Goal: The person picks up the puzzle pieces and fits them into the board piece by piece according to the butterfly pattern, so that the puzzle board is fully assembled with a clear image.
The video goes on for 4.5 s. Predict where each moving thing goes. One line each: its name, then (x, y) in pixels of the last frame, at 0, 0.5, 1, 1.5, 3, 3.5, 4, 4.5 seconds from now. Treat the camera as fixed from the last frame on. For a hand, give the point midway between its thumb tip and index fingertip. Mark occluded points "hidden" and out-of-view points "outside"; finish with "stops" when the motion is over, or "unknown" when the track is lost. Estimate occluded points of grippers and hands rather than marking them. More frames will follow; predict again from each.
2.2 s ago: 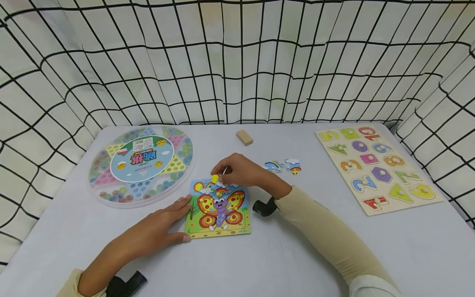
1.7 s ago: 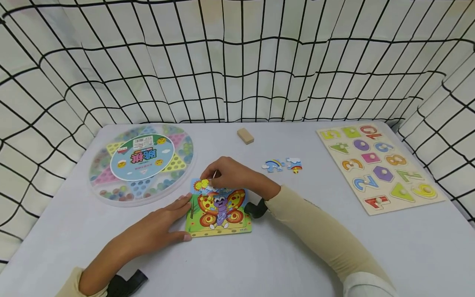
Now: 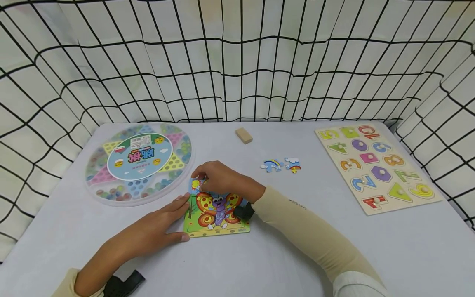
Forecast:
right hand: (188, 184) (189, 187) (191, 186) (191, 186) (236, 161) (254, 158) (261, 159) (261, 163)

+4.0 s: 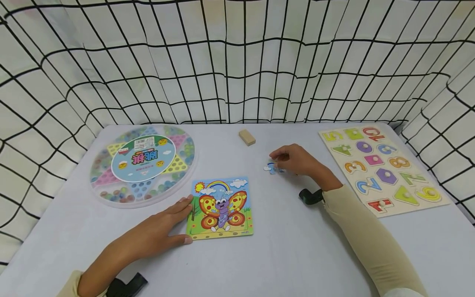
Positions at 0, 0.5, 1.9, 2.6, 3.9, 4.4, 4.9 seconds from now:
rainbow jigsaw piece: (272, 167) (272, 167) (268, 169) (254, 174) (224, 184) (216, 187) (216, 188)
right hand: (264, 161) (265, 164) (260, 163) (244, 169) (216, 176) (207, 182) (206, 184)

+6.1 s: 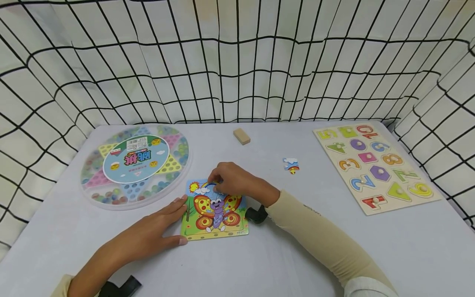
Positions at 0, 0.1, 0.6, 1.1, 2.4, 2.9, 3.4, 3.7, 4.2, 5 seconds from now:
right hand: (202, 187) (203, 187) (202, 189) (203, 187) (232, 171) (254, 168) (273, 161) (278, 159) stops

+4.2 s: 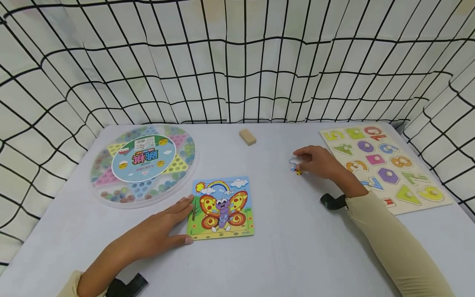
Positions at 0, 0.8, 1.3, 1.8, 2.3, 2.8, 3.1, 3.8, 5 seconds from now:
cloud and wing jigsaw piece: (296, 165) (298, 165) (300, 169) (300, 170) (288, 173) (274, 175) (264, 179) (242, 185) hidden
right hand: (285, 161) (284, 164) (289, 161) (290, 160) (278, 164) (265, 166) (255, 169) (232, 177) unknown

